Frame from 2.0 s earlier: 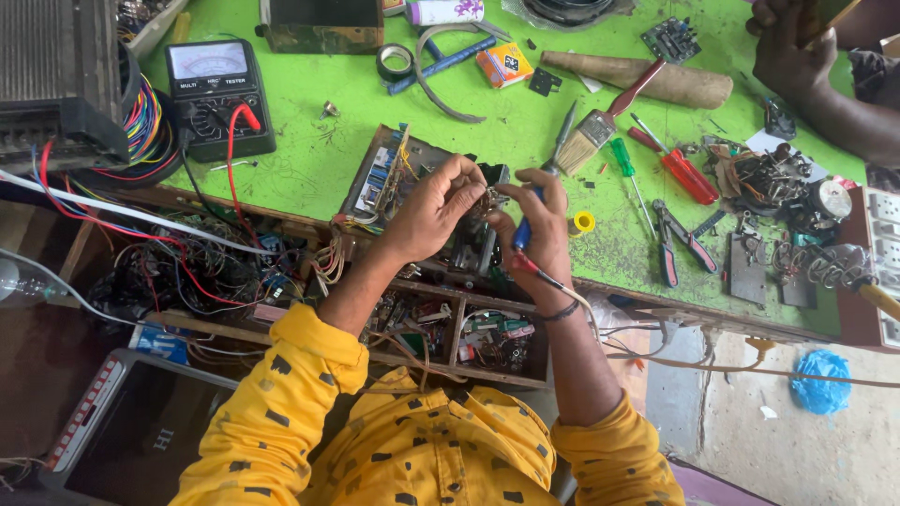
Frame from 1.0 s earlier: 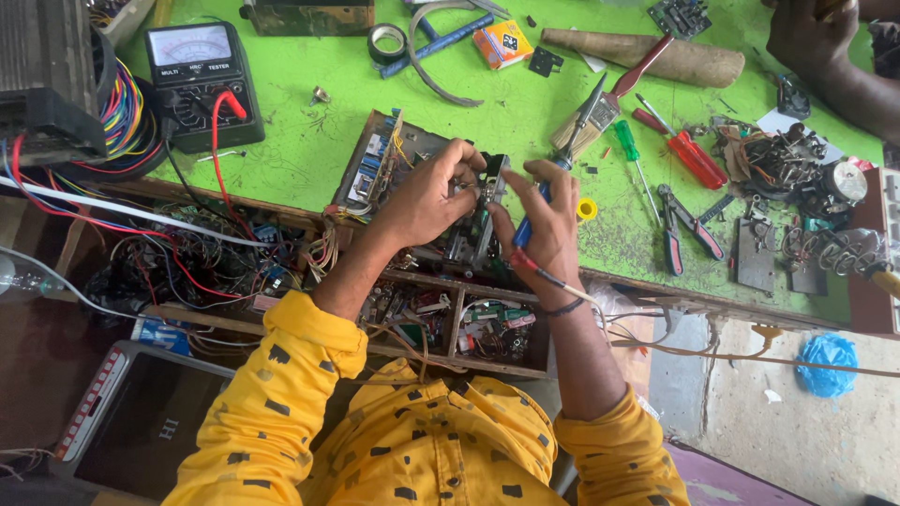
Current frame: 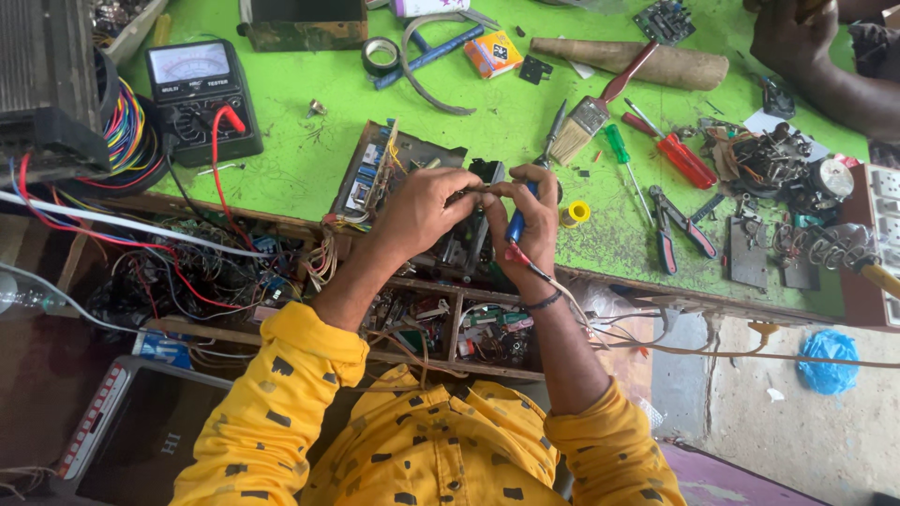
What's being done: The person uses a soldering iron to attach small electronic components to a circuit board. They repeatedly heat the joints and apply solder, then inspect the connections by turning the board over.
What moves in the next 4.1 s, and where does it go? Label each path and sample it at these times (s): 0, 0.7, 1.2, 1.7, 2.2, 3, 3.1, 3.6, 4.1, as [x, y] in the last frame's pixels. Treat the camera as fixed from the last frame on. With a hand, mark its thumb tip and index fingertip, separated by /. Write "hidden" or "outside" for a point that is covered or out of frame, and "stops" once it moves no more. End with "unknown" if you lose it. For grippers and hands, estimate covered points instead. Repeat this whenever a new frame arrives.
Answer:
blue-handled soldering iron: [536, 176] [538, 176] [541, 172] [543, 174] [540, 180] [530, 186] [533, 181] [539, 187] [537, 198]
small metal potentiometer: [478, 191] [488, 196] [484, 202] [483, 204] [482, 205] [482, 197] [482, 198] [481, 212] [479, 222]
left hand: [482, 197]/[480, 183] [480, 198]/[485, 192] [480, 207]/[482, 196] [476, 202]/[481, 198] [482, 210]/[481, 198] [480, 196]/[488, 195] [480, 199]/[488, 194] [472, 209]/[479, 204] [467, 220]/[478, 212]
right hand: [485, 199]/[493, 187] [483, 208]/[495, 183] [490, 211]/[494, 197] [490, 210]/[494, 195] [487, 208]/[494, 197] [483, 206]/[489, 200] [483, 210]/[488, 201] [480, 228]/[492, 203] [476, 235]/[491, 218]

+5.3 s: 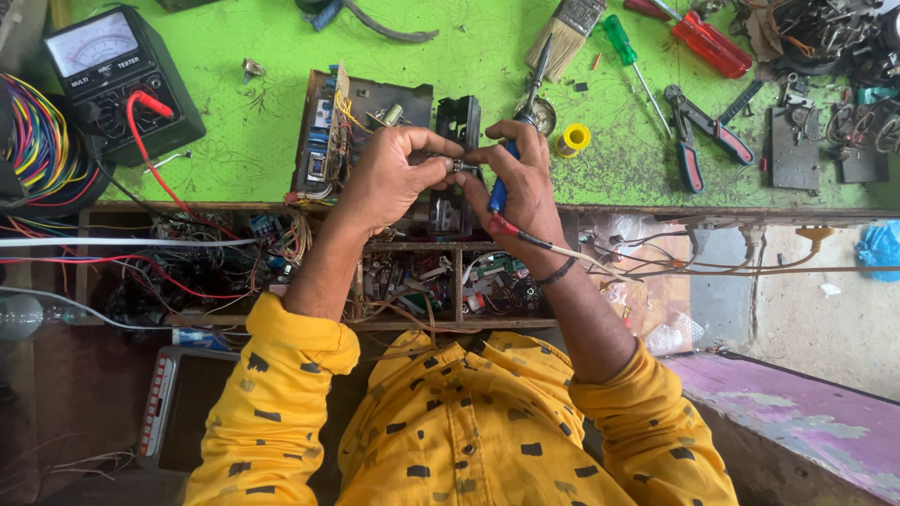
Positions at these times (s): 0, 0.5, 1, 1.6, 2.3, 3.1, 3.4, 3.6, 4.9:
blue-handled soldering iron: [519, 129] [657, 185] [620, 169] [637, 187] [582, 222] [589, 223] [599, 221] [602, 224] [538, 93]
small metal potentiometer: [463, 167] [462, 167] [464, 163] [467, 164] [466, 162] [466, 164] [467, 164] [466, 164] [484, 143]
left hand: [449, 164]/[460, 155] [451, 165]/[461, 158] [451, 162]/[464, 155] [454, 161]/[466, 154] [454, 160]/[467, 152] [455, 161]/[466, 153] [455, 160]/[466, 153] [455, 163]/[466, 155] [467, 142]/[475, 129]
right hand: [462, 184]/[472, 159] [648, 193]/[673, 180] [620, 178]/[639, 159] [640, 199]/[667, 179] [582, 237]/[604, 212] [598, 243]/[621, 219] [611, 245]/[641, 221] [608, 245]/[637, 225] [483, 161]/[491, 127]

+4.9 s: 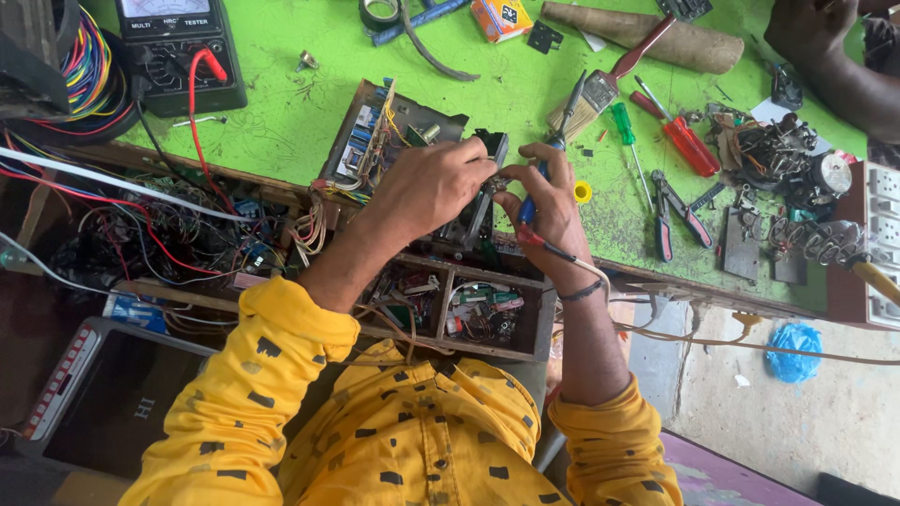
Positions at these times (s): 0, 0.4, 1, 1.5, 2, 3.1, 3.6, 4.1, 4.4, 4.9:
blue-handled soldering iron: [551, 152] [552, 154] [556, 153] [582, 299] [571, 278] [571, 269] [548, 181] [550, 148] [535, 148] [551, 130]
small metal potentiometer: [496, 183] [492, 179] [466, 194] [467, 205] [463, 207] [460, 213] [463, 204] [490, 179] [488, 167] [497, 157]
left hand: [482, 178]/[492, 169] [480, 176]/[485, 156] [469, 210]/[470, 177] [466, 220]/[468, 192] [459, 219]/[466, 196] [460, 223]/[465, 204] [458, 220]/[470, 183] [474, 185]/[480, 152] [475, 94]/[483, 100] [482, 162]/[483, 149]
right hand: [491, 198]/[505, 171] [488, 199]/[505, 171] [505, 188]/[513, 159] [588, 323]/[606, 306] [583, 295]/[595, 280] [595, 282]/[600, 267] [487, 233]/[502, 201] [495, 193]/[502, 168] [491, 190]/[492, 169] [506, 171]/[504, 145]

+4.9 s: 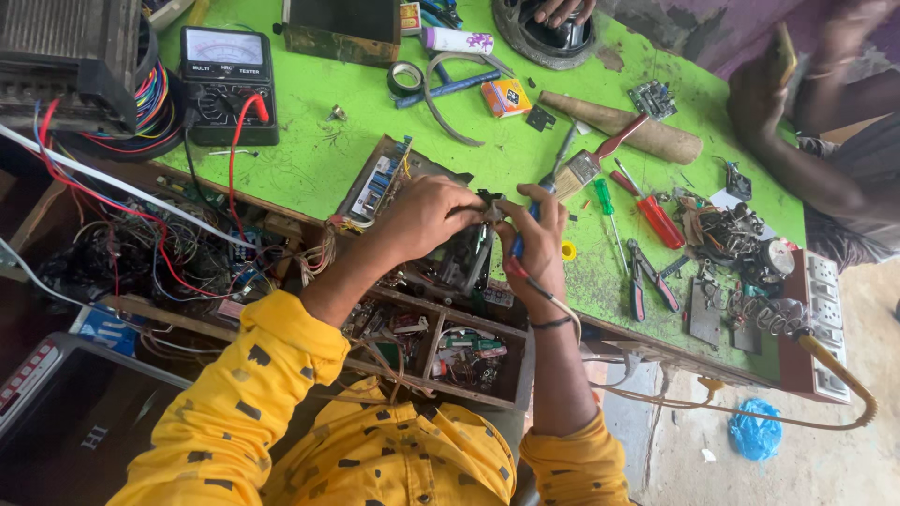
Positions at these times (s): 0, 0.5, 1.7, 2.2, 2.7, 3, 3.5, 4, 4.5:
blue-handled soldering iron: [541, 195] [534, 199] [519, 186] [532, 191] [519, 203] [522, 204] [524, 224] [520, 229] [529, 228]
small metal potentiometer: [492, 214] [477, 216] [468, 207] [477, 199] [464, 211] [469, 216] [473, 235] [470, 234] [464, 239]
left hand: [480, 216]/[481, 205] [476, 189]/[477, 184] [474, 187]/[475, 190] [470, 190]/[475, 189] [471, 201]/[470, 192] [467, 226]/[469, 199] [471, 237]/[472, 216] [458, 239]/[458, 230] [455, 239]/[459, 234]
right hand: [499, 227]/[499, 204] [485, 221]/[492, 204] [473, 219]/[482, 196] [487, 211]/[501, 196] [472, 228]/[483, 212] [481, 229]/[487, 218] [474, 251]/[485, 235] stops

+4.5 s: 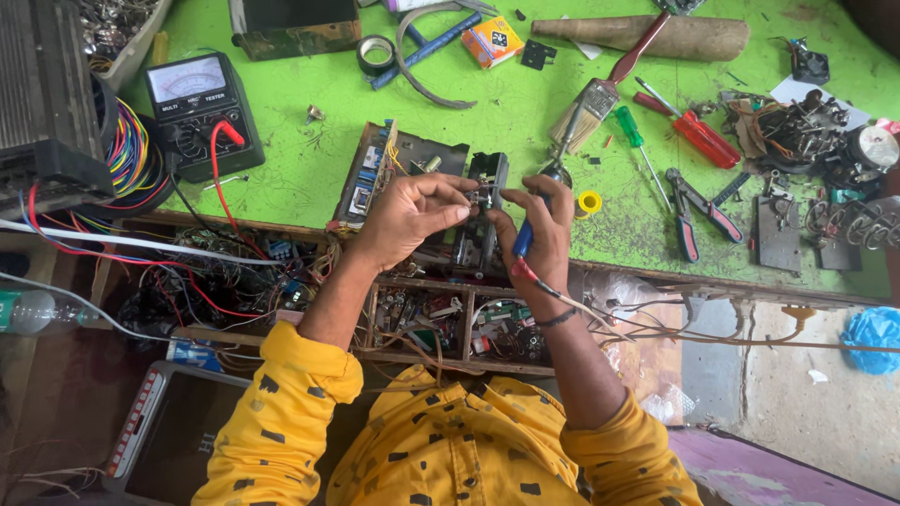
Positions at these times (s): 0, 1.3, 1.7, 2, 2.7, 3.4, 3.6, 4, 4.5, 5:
blue-handled soldering iron: [546, 180] [596, 181] [602, 171] [607, 169] [556, 191] [547, 191] [546, 191] [610, 168] [528, 180] [518, 181]
small metal potentiometer: [477, 208] [470, 205] [466, 210] [473, 199] [486, 187] [485, 184] [484, 185] [475, 190] [470, 198] [465, 208]
small round flux tin: [557, 179] [557, 179] [550, 185] [557, 181] [497, 211] [488, 216] [488, 218] [557, 189] stops
left hand: [466, 210]/[470, 204] [456, 205]/[459, 202] [453, 212]/[454, 209] [454, 206]/[462, 200] [472, 199]/[477, 190] [474, 201]/[476, 194] [472, 202]/[474, 195] [460, 191]/[467, 189] [456, 203]/[461, 200] [451, 210]/[453, 206]
right hand: [488, 216]/[502, 196] [523, 215]/[564, 194] [534, 208]/[566, 189] [534, 204]/[573, 179] [486, 239]/[521, 188] [475, 242]/[508, 189] [475, 245]/[511, 194] [543, 214]/[570, 168] [470, 223]/[482, 194] [470, 226]/[477, 206]

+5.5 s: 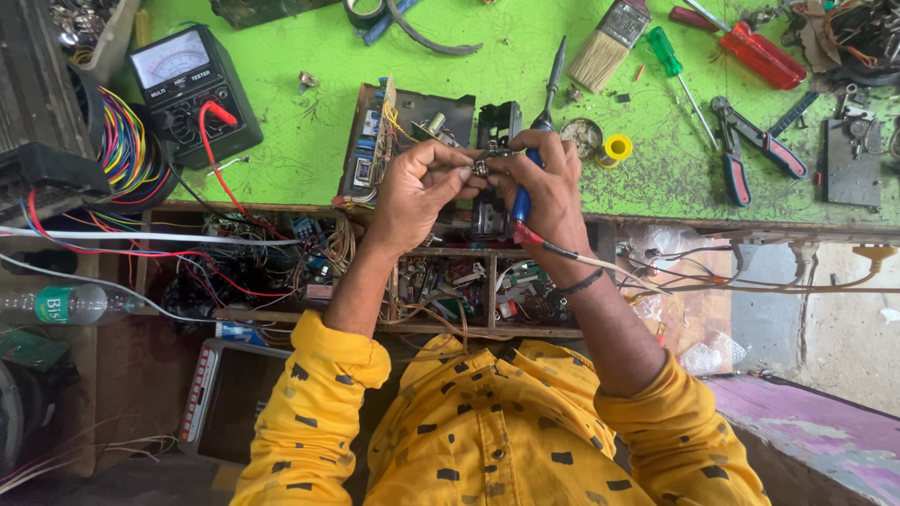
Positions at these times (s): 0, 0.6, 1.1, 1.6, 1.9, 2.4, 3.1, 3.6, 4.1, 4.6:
blue-handled soldering iron: [537, 136] [636, 234] [599, 257] [593, 253] [588, 250] [588, 250] [591, 249] [590, 247] [613, 254] [745, 255]
right hand: [495, 182]/[493, 164] [627, 260]/[650, 238] [609, 285]/[624, 261] [599, 274]/[612, 251] [595, 272]/[609, 248] [596, 270]/[607, 248] [601, 270]/[613, 245] [601, 268]/[612, 244] [635, 274]/[649, 254] [782, 290]/[799, 269]

